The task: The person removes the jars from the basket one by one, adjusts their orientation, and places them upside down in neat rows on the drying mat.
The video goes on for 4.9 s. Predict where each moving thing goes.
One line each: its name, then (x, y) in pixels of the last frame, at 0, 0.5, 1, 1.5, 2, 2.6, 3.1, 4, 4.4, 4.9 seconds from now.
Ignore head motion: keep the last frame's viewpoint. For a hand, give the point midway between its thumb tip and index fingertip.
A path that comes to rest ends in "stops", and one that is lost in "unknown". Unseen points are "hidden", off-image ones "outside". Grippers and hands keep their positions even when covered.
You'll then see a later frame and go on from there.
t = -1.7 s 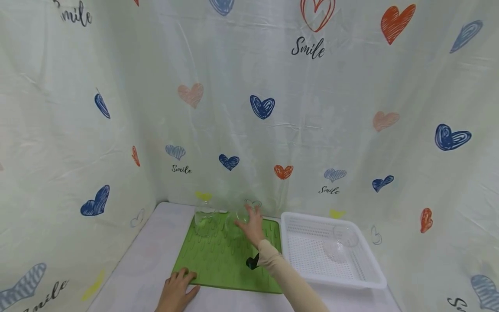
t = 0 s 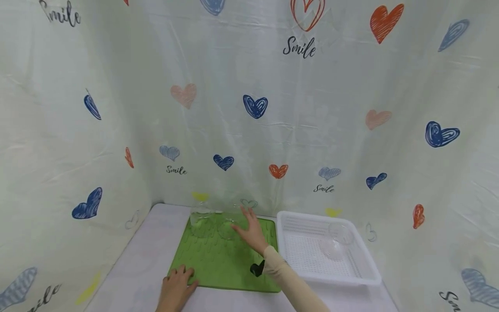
right hand: (234, 217) (256, 220) (290, 230) (317, 235) (333, 237) (337, 238) (336, 234) (342, 236) (345, 237) (337, 234)

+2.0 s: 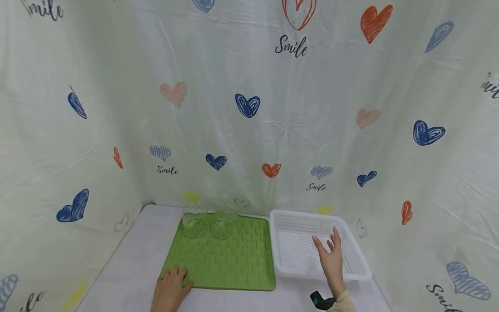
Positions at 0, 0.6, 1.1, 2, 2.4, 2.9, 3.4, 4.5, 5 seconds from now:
right hand: (326, 235) (329, 235) (328, 232) (334, 234) (336, 235) (329, 231) (329, 234) (328, 235) (322, 231)

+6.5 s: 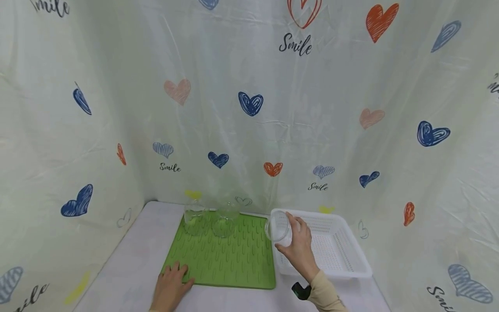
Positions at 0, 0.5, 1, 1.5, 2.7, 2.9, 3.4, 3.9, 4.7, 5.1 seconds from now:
clear plastic jar: (280, 228) (277, 232) (276, 232) (276, 232) (269, 238) stops
left hand: (186, 280) (185, 279) (200, 240) (240, 227) (267, 237) (267, 237) (261, 235) (253, 231) stops
right hand: (280, 232) (276, 235) (275, 234) (276, 235) (268, 243) (267, 243) (266, 241) (277, 229) (291, 223) (284, 227)

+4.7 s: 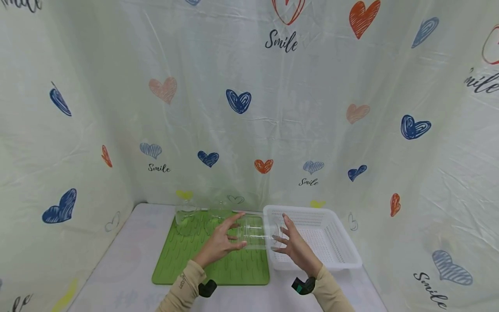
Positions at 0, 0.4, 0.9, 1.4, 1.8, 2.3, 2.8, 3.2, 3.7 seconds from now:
clear plastic jar: (260, 233) (260, 234) (260, 235) (259, 236) (260, 235) (260, 235) (257, 230) (254, 221) (245, 220)
left hand: (242, 230) (244, 232) (244, 232) (221, 235) (187, 248) (182, 282) (183, 291) stops
right hand: (283, 219) (276, 223) (274, 225) (274, 225) (275, 224) (273, 223) (271, 220) (263, 211) (247, 212)

